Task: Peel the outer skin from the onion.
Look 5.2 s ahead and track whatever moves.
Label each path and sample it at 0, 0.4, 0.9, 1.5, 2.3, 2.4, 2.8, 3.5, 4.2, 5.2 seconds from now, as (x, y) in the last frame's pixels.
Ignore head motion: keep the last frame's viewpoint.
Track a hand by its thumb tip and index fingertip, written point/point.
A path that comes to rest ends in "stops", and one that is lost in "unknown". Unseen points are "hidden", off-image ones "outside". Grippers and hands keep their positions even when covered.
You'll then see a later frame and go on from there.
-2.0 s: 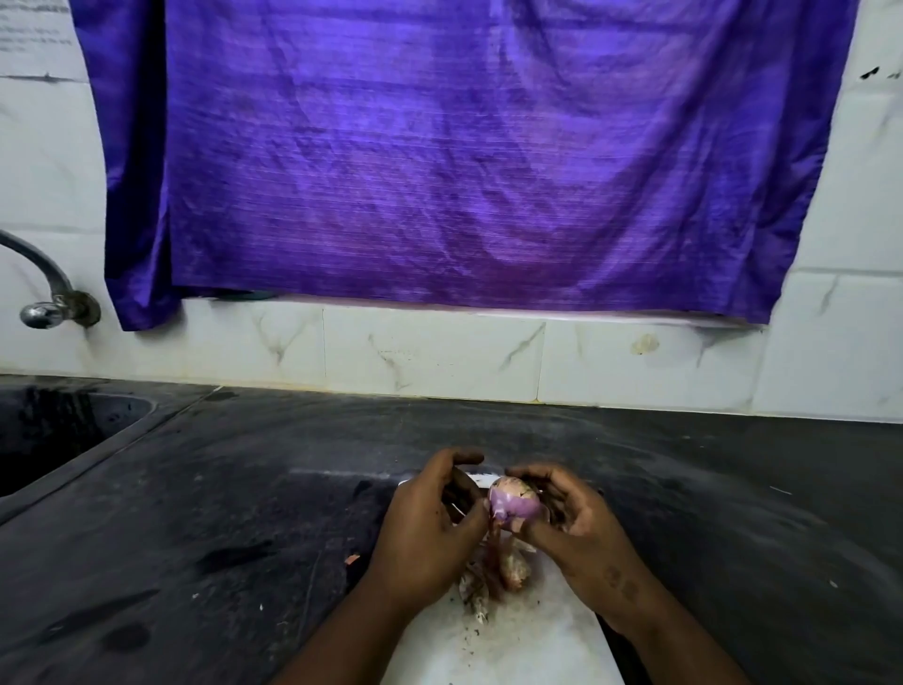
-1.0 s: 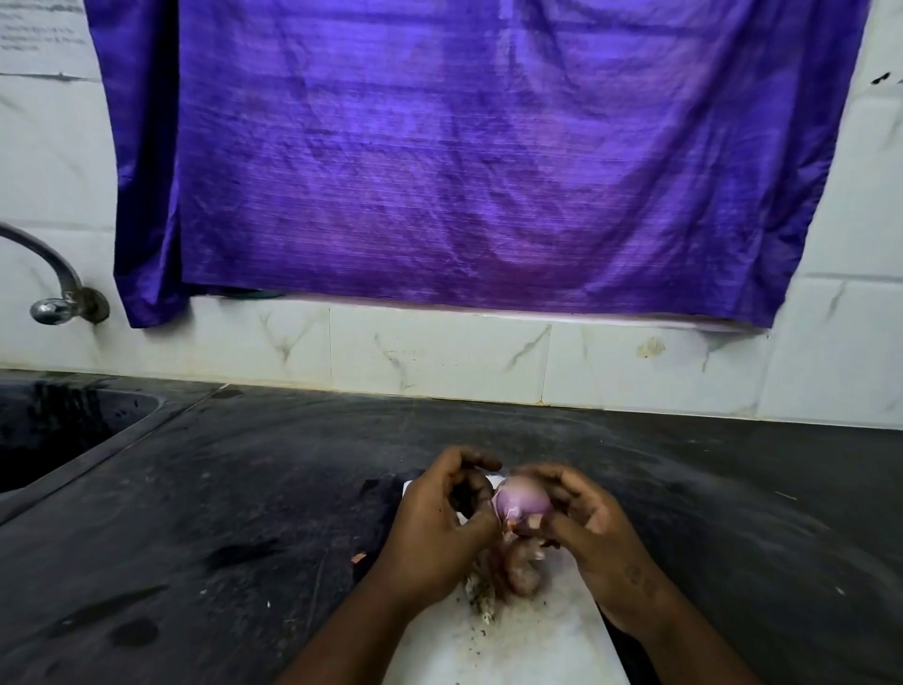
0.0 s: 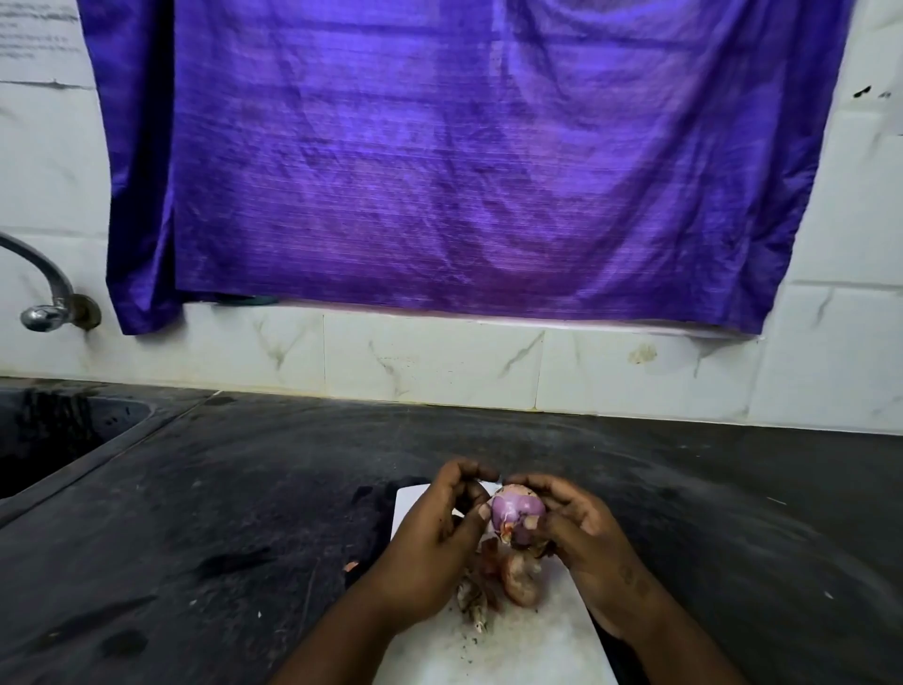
small red onion: (516, 511) (517, 512) (528, 491) (513, 506) (508, 511) (508, 511) (510, 512) (502, 515) (509, 509) (513, 499)
left hand: (487, 504)/(499, 475) (472, 500)/(489, 477) (461, 517)/(492, 489) (486, 497)/(490, 443) (487, 510)/(493, 445) (489, 507)/(494, 442) (492, 511)/(501, 447) (461, 495)/(458, 431) (479, 494)/(501, 447) (481, 488)/(490, 443)
right hand: (520, 520)/(506, 484) (527, 525)/(506, 490) (554, 503)/(519, 470) (526, 502)/(508, 492) (511, 508)/(493, 493) (513, 504)/(496, 492) (512, 507)/(496, 494) (506, 530)/(498, 485) (506, 519)/(502, 481) (519, 509)/(511, 473)

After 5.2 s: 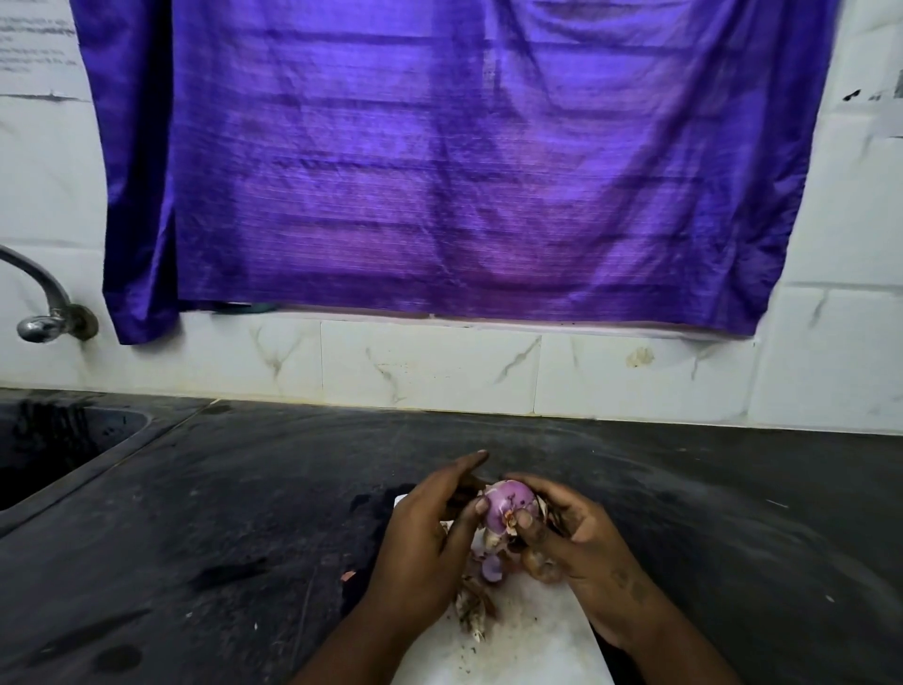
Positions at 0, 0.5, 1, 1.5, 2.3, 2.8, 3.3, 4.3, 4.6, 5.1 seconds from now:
left hand: (477, 495)/(486, 450) (479, 506)/(484, 451) (458, 502)/(466, 455) (470, 480)/(468, 453) (473, 500)/(483, 452) (477, 500)/(487, 463) (444, 519)/(477, 487) (458, 512)/(485, 502) (497, 503)/(491, 478) (490, 513)/(491, 478)
right hand: (516, 516)/(508, 480) (509, 526)/(505, 487) (504, 537)/(494, 481) (518, 499)/(509, 473) (504, 533)/(508, 488) (504, 537)/(505, 490) (501, 543)/(501, 490) (511, 515)/(507, 489) (520, 512)/(521, 491) (506, 544)/(524, 500)

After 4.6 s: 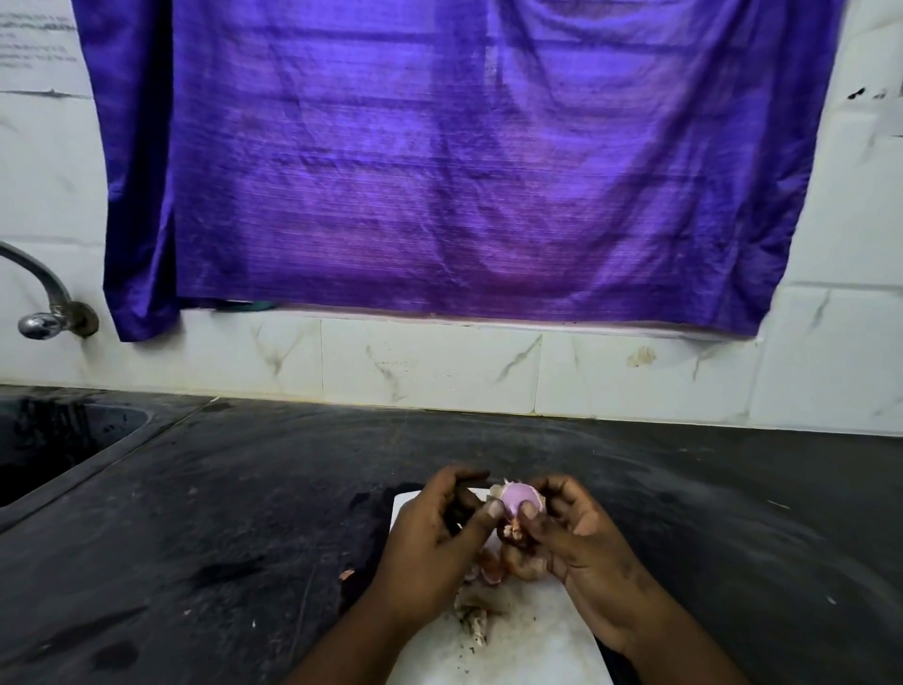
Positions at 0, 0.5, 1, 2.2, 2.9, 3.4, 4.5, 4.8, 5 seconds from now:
left hand: (496, 502)/(491, 478) (489, 512)/(490, 477) (489, 532)/(485, 480) (487, 494)/(489, 525) (486, 497)/(498, 528) (474, 544)/(477, 535) (494, 515)/(500, 514) (488, 507)/(503, 515) (499, 507)/(507, 527)
right hand: (519, 512)/(521, 490) (505, 544)/(524, 499) (495, 562)/(522, 510) (511, 531)/(524, 494) (518, 523)/(520, 493) (526, 496)/(515, 498) (508, 517)/(506, 501) (509, 513)/(505, 495) (513, 524)/(506, 496)

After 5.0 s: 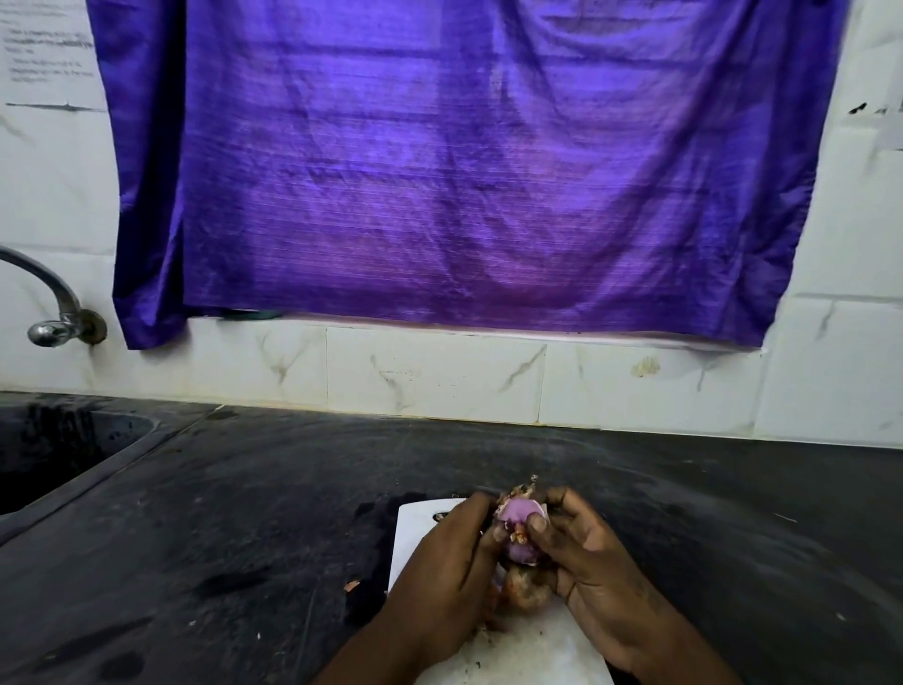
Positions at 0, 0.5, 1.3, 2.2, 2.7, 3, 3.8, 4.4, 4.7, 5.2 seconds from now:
small red onion: (522, 528) (521, 533) (520, 533) (533, 508) (524, 518) (518, 527) (517, 527) (521, 523) (527, 526) (521, 543)
left hand: (505, 519)/(513, 539) (499, 514)/(510, 528) (445, 493)/(456, 519) (493, 525)/(487, 533) (506, 525)/(512, 482) (515, 533)/(513, 506) (510, 533)/(496, 530) (504, 518)/(486, 543) (509, 526)/(497, 544) (456, 493)/(445, 514)
right hand: (520, 536)/(512, 507) (524, 545)/(514, 517) (537, 561)/(510, 508) (548, 507)/(527, 500) (536, 509)/(515, 497) (528, 521)/(507, 503) (513, 538)/(503, 507) (510, 556)/(519, 499) (507, 553)/(528, 507) (514, 578)/(525, 504)

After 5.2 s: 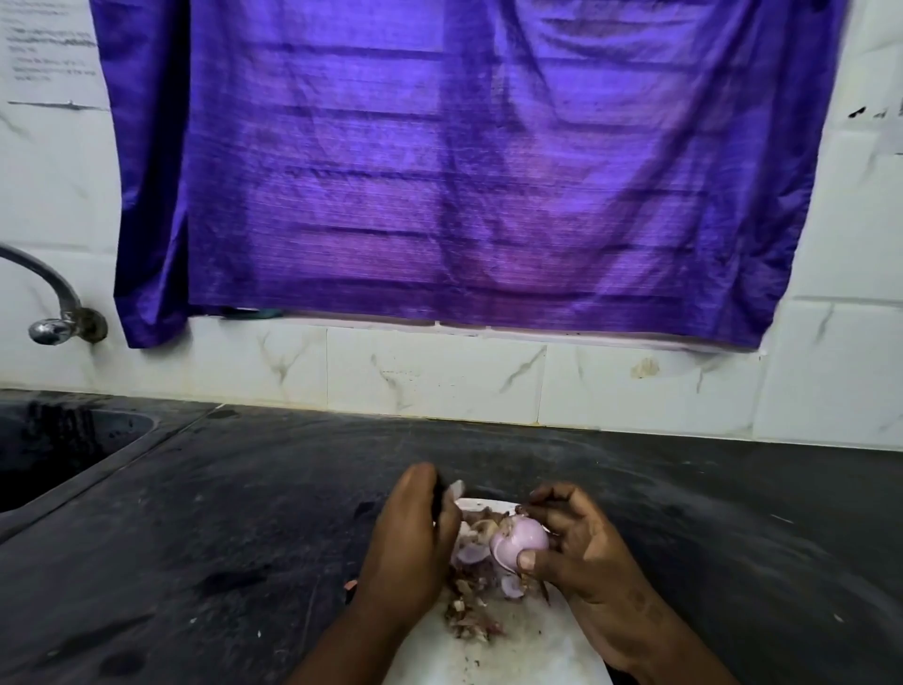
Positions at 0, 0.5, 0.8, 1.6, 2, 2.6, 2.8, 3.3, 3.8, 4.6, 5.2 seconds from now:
small red onion: (521, 542) (518, 533) (517, 539) (516, 536) (527, 514) (517, 526) (520, 528) (520, 532) (520, 527) (529, 527) (533, 520)
left hand: (456, 493)/(445, 514) (501, 518)/(504, 521) (502, 520)/(495, 545) (469, 502)/(479, 523) (470, 519)/(482, 512) (516, 527)/(512, 538) (505, 532)/(519, 528) (510, 536)/(517, 512) (504, 523)/(523, 501) (520, 552)/(524, 473) (454, 531)/(467, 512)
right hand: (514, 578)/(525, 504) (514, 542)/(518, 510) (512, 552)/(518, 516) (521, 563)/(525, 497) (543, 515)/(529, 495) (506, 542)/(521, 512) (505, 558)/(529, 518) (508, 555)/(531, 523) (504, 547)/(529, 520) (513, 551)/(533, 513) (536, 528)/(533, 511)

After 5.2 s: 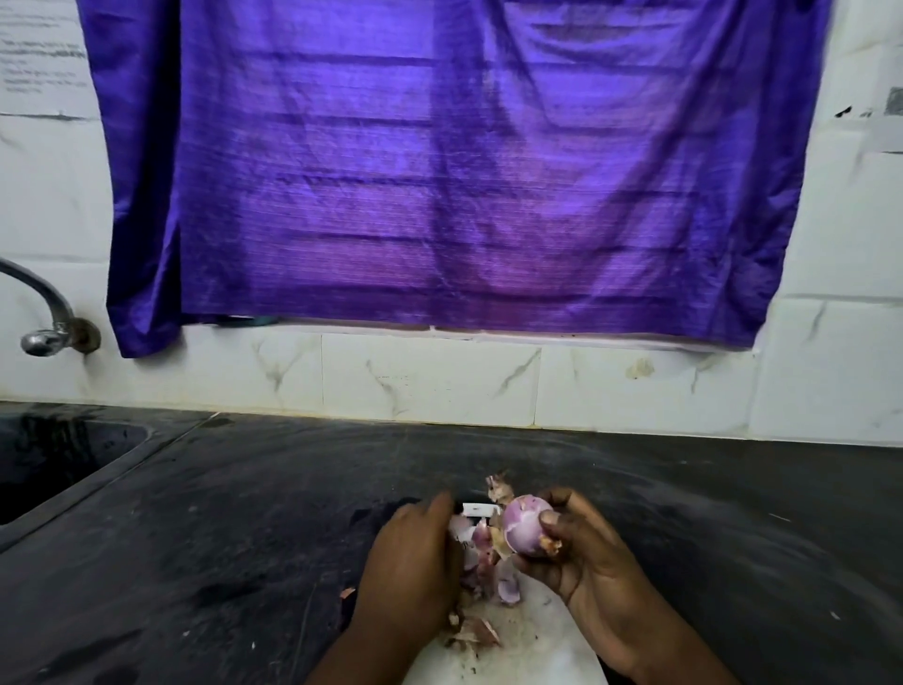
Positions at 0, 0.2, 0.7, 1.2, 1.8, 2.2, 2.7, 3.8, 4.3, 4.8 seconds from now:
small red onion: (528, 524) (515, 535) (517, 543) (515, 543) (515, 542) (511, 557) (518, 523) (518, 531) stops
left hand: (449, 536)/(462, 517) (483, 516)/(488, 506) (515, 548)/(520, 523) (506, 527)/(509, 533) (486, 534)/(514, 510) (502, 532)/(521, 502) (488, 509)/(489, 464) (514, 533)/(507, 482) (500, 535)/(503, 484) (484, 522)/(495, 482)
right hand: (531, 533)/(529, 515) (514, 542)/(519, 527) (501, 576)/(506, 536) (506, 581)/(503, 541) (510, 566)/(508, 536) (497, 576)/(498, 552) (524, 521)/(508, 515) (518, 528)/(517, 530) (505, 538)/(521, 533) (513, 546)/(504, 515)

